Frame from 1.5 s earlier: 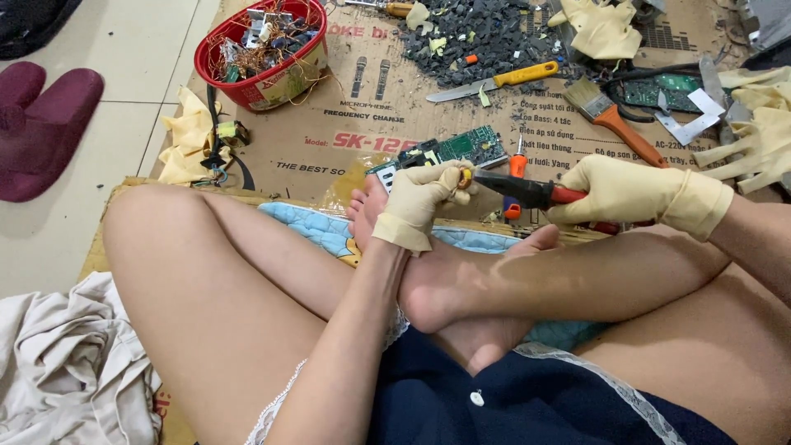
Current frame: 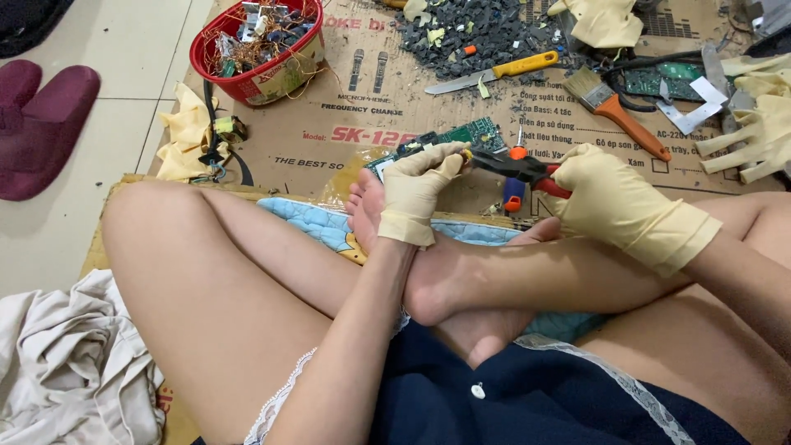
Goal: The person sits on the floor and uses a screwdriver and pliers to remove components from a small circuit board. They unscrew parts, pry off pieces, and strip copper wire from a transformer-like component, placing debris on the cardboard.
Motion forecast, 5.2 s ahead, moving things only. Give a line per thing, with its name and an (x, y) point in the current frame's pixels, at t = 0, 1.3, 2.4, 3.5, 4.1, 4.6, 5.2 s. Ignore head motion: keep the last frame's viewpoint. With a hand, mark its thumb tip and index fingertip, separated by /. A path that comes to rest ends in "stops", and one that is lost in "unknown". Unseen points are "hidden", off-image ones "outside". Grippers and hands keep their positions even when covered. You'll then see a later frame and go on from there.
red and black pliers: (529, 171) (528, 207) (529, 195) (515, 201) (513, 204) (561, 189) (537, 178)
small copper wire coil: (466, 156) (472, 167) (476, 176) (447, 166) (445, 169) (430, 157) (461, 176)
left hand: (458, 162)/(461, 146) (471, 168)/(473, 152) (473, 172)/(470, 171) (436, 147)/(447, 165) (438, 153)/(450, 162) (413, 136)/(442, 139) (458, 154)/(459, 134)
right hand: (556, 214)/(556, 198) (551, 237)/(564, 218) (546, 226)/(537, 211) (504, 223)/(531, 236) (499, 215)/(516, 228) (550, 203)/(540, 217) (518, 185)/(553, 196)

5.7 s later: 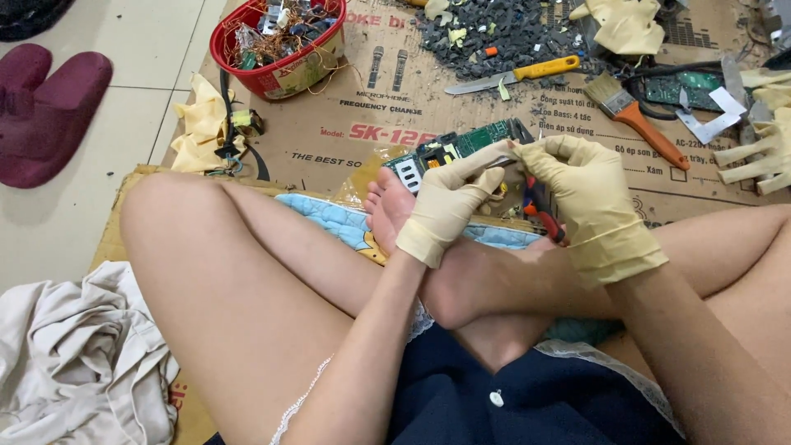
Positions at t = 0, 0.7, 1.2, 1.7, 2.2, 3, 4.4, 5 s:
small copper wire coil: (498, 188) (496, 186) (492, 185) (504, 191) (495, 192) (495, 192) (530, 170) (525, 171)
left hand: (500, 170)/(497, 144) (494, 159)/(499, 140) (492, 156)/(500, 138) (506, 171)/(507, 155) (493, 163)/(486, 166) (492, 164)/(488, 168) (490, 152)/(488, 155) (526, 170)/(530, 152)
right hand: (507, 153)/(514, 152) (510, 146)/(521, 146) (505, 143)/(515, 143) (527, 139)/(526, 145) (501, 199)/(503, 190) (497, 201)/(503, 189) (538, 176)/(535, 172) (537, 181)/(531, 181)

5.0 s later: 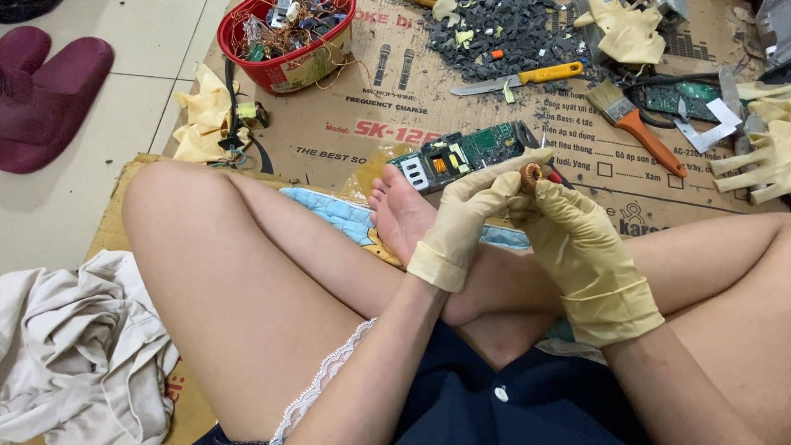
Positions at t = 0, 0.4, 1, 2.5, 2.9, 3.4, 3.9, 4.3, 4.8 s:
red and black pliers: (533, 146) (533, 146) (533, 146) (533, 146) (533, 146) (533, 146) (533, 146) (562, 169) (611, 156)
orange and blue screwdriver: (536, 195) (536, 195) (536, 195) (536, 195) (536, 195) (536, 195) (536, 195) (536, 195) (543, 170)
small copper wire coil: (531, 174) (531, 174) (525, 182) (529, 188) (538, 186) (533, 189) (508, 186) (494, 179) (499, 188)
left hand: (535, 174)/(538, 156) (538, 177)/(539, 145) (533, 178)/(526, 163) (532, 197)/(531, 167) (538, 200)/(532, 169) (538, 204)/(539, 171) (508, 202)/(517, 174) (498, 193)/(496, 163) (508, 206)/(503, 180)
right hand: (543, 186)/(537, 185) (546, 186)/(544, 191) (511, 190)/(522, 192) (516, 200)/(526, 192) (531, 197)/(532, 190) (528, 198)/(528, 198) (601, 161)/(593, 159) (526, 202)/(545, 206) (521, 173)/(550, 196)

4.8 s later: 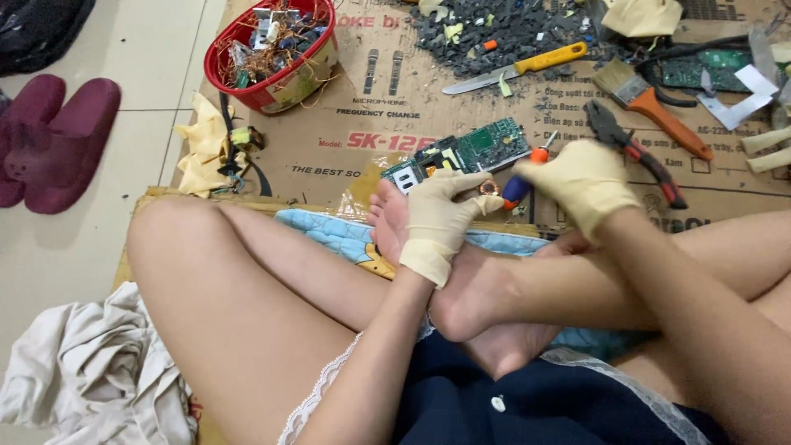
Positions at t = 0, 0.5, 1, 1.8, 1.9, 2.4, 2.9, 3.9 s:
orange and blue screwdriver: (531, 167) (636, 139) (601, 193) (584, 184) (578, 182) (559, 191) (544, 199) (639, 159)
small copper wire coil: (488, 189) (536, 187) (540, 192) (538, 197) (536, 194) (532, 205) (529, 214) (575, 180)
left hand: (498, 207)/(492, 180) (536, 201)/(539, 181) (535, 205)/(545, 179) (532, 207)/(533, 192) (531, 203)/(530, 191) (521, 203)/(531, 203) (516, 219)/(523, 211) (554, 194)/(555, 160)
right hand: (515, 168)/(550, 188) (624, 160)/(620, 150) (586, 208)/(585, 203) (589, 201)/(573, 191) (588, 213)/(577, 199) (540, 256)/(544, 200) (551, 214)/(556, 213) (650, 184)/(633, 164)

